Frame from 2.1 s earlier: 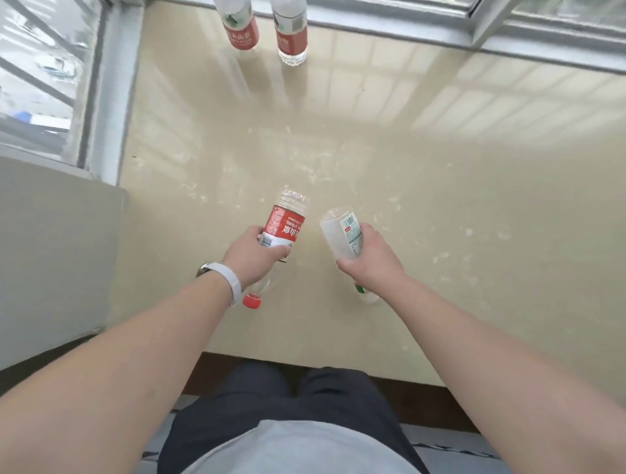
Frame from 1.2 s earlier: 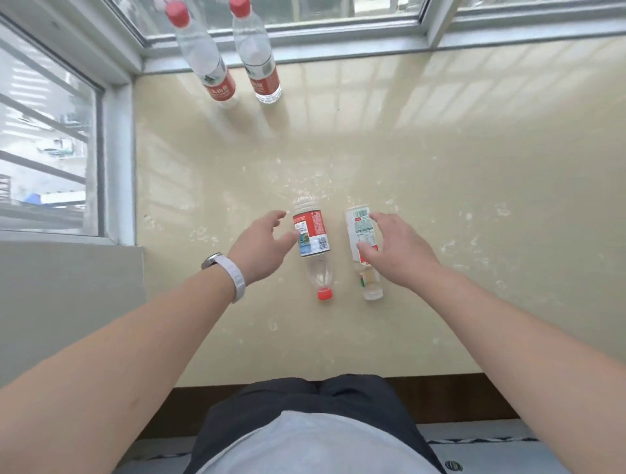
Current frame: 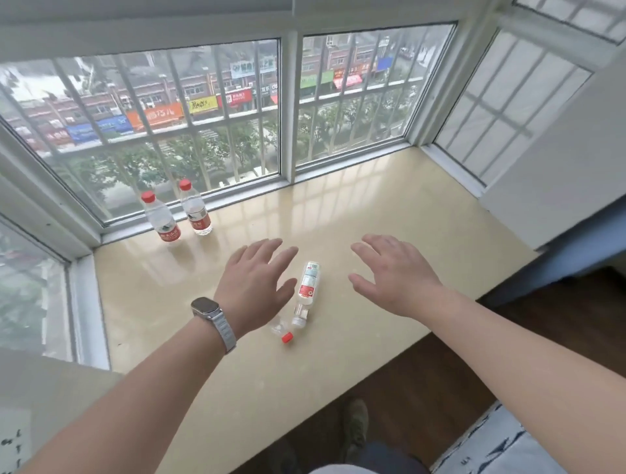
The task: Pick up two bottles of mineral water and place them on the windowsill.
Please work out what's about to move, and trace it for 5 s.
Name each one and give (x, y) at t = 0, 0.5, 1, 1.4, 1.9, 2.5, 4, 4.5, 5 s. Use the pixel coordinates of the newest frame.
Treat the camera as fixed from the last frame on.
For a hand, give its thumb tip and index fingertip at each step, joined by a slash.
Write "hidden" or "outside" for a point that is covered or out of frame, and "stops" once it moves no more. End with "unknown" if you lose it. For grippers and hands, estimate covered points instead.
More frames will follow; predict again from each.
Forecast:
left hand: (292, 281)/(289, 258) (430, 253)/(427, 224) (594, 251)/(611, 224) outside outside outside outside outside outside
right hand: (351, 273)/(356, 245) (483, 256)/(484, 230) outside outside outside outside outside outside outside

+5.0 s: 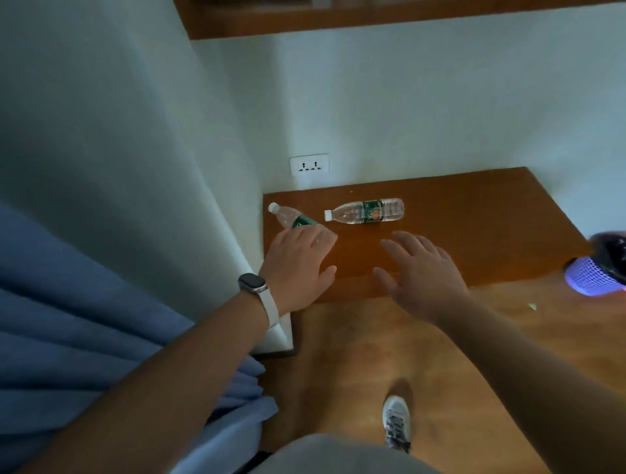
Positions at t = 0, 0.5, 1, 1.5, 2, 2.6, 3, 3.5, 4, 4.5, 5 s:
green-label mineral water bottle: (302, 224) (302, 224) (302, 224) (302, 224) (304, 227) (314, 230) (318, 236) (311, 282) outside outside outside
green-label mineral water bottle: (368, 211) (368, 211) (368, 211) (368, 211) (360, 213) (357, 219) (354, 211) (341, 232) (348, 368) outside outside
left hand: (337, 263)/(332, 232) (365, 235)/(355, 209) (337, 232)/(327, 217) (315, 222)/(298, 212) (317, 224)/(296, 235) (330, 224)/(314, 234) (334, 231)/(318, 240) (332, 276)/(307, 290) outside outside outside
right hand: (374, 267)/(380, 238) (424, 218)/(418, 196) (396, 211)/(389, 193) (374, 204)/(370, 189) (366, 216)/(358, 195) (366, 222)/(357, 206) (361, 215)/(352, 204) (356, 239)/(337, 226) (373, 390)/(347, 366) outside outside

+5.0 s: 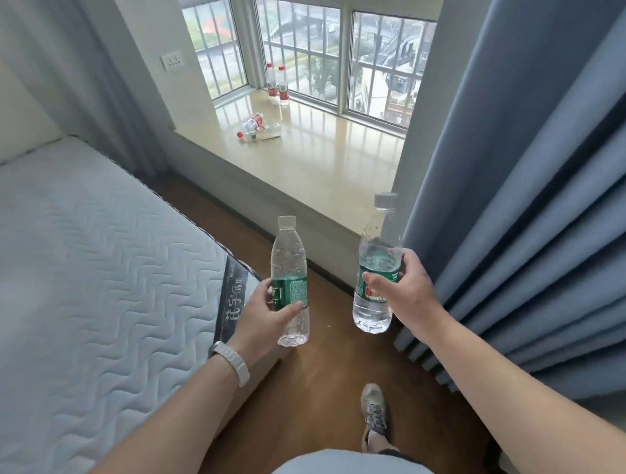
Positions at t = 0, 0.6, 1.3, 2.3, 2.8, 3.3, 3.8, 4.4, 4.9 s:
green-label mineral water bottle: (290, 285) (313, 204) (254, 149) (202, 104) (210, 80) (186, 70) (147, 62) (149, 54) (181, 46)
green-label mineral water bottle: (378, 267) (389, 185) (310, 129) (241, 89) (250, 68) (226, 60) (186, 49) (184, 52) (212, 57)
left hand: (302, 302)/(286, 280) (324, 219)/(307, 206) (265, 161)/(255, 153) (213, 115)/(204, 110) (219, 90)/(211, 87) (196, 80)/(188, 76) (158, 73)/(150, 67) (159, 67)/(153, 60) (185, 57)/(183, 54)
right hand: (365, 277)/(381, 256) (381, 193)/(389, 175) (304, 138)/(310, 124) (237, 95)/(240, 86) (246, 73)/(249, 65) (222, 65)/(226, 58) (182, 54)/(187, 46) (179, 56)/(185, 52) (207, 59)/(215, 58)

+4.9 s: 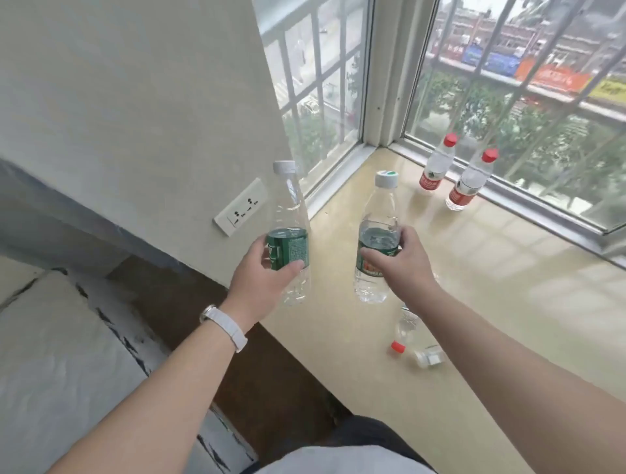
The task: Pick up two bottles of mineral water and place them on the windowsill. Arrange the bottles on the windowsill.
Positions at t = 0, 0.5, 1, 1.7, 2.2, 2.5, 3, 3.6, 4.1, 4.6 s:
red-capped bottle with red, white and blue label: (411, 315) (411, 315) (411, 315) (411, 315) (411, 315) (411, 315) (411, 315) (411, 315) (412, 309) (403, 288)
white-capped beverage bottle with pale label: (438, 354) (438, 354) (438, 354) (438, 354) (438, 354) (438, 354) (438, 354) (438, 354) (454, 360) (463, 363)
green-label mineral water bottle: (289, 237) (397, 190) (415, 174) (423, 184) stops
green-label mineral water bottle: (378, 240) (470, 225) (467, 204) (461, 197) (456, 201) stops
left hand: (300, 262)/(288, 239) (395, 217)/(389, 193) (411, 199)/(408, 180) (420, 203)/(416, 184) (418, 207)/(415, 187) (405, 211)/(403, 185) (395, 257)/(401, 249) (391, 302)/(418, 299) (396, 306)/(422, 315) (391, 295)/(415, 289)
right hand: (363, 252)/(381, 232) (450, 233)/(473, 226) (447, 213)/(474, 207) (445, 205)/(467, 200) (438, 209)/(462, 204) (445, 222)/(468, 219) (447, 271)/(457, 269) (448, 346)/(456, 344) (475, 370)/(466, 341) (466, 378)/(482, 361)

